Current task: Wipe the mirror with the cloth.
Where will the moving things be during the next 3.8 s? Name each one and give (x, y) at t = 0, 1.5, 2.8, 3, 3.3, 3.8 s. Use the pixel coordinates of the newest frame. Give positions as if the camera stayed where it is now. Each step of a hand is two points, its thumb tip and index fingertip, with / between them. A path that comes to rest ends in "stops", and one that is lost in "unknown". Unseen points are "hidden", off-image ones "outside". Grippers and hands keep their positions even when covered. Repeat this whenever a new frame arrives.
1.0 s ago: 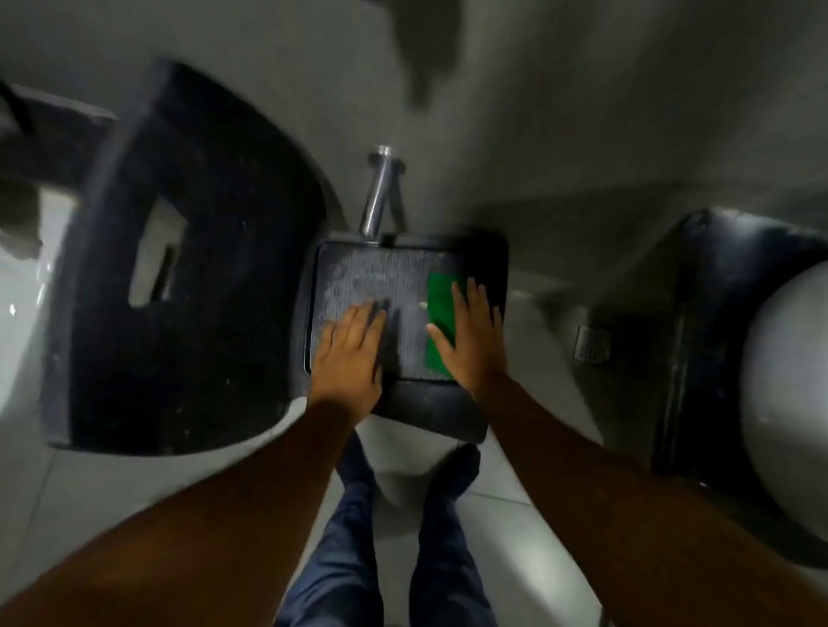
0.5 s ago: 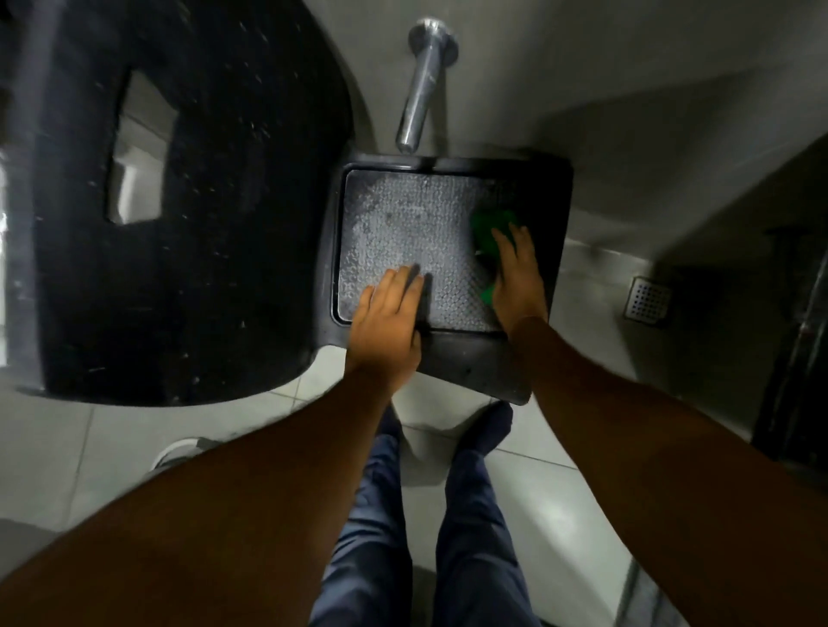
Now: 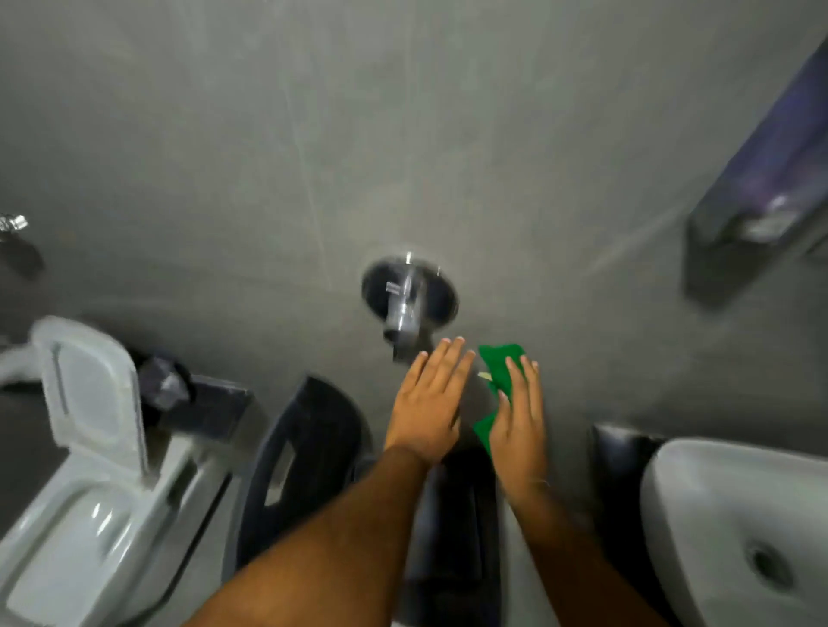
green cloth: (499, 384) outside hidden hidden outside outside
left hand: (446, 411)/(462, 348) outside outside outside outside outside
right hand: (505, 393)/(510, 360) outside unknown

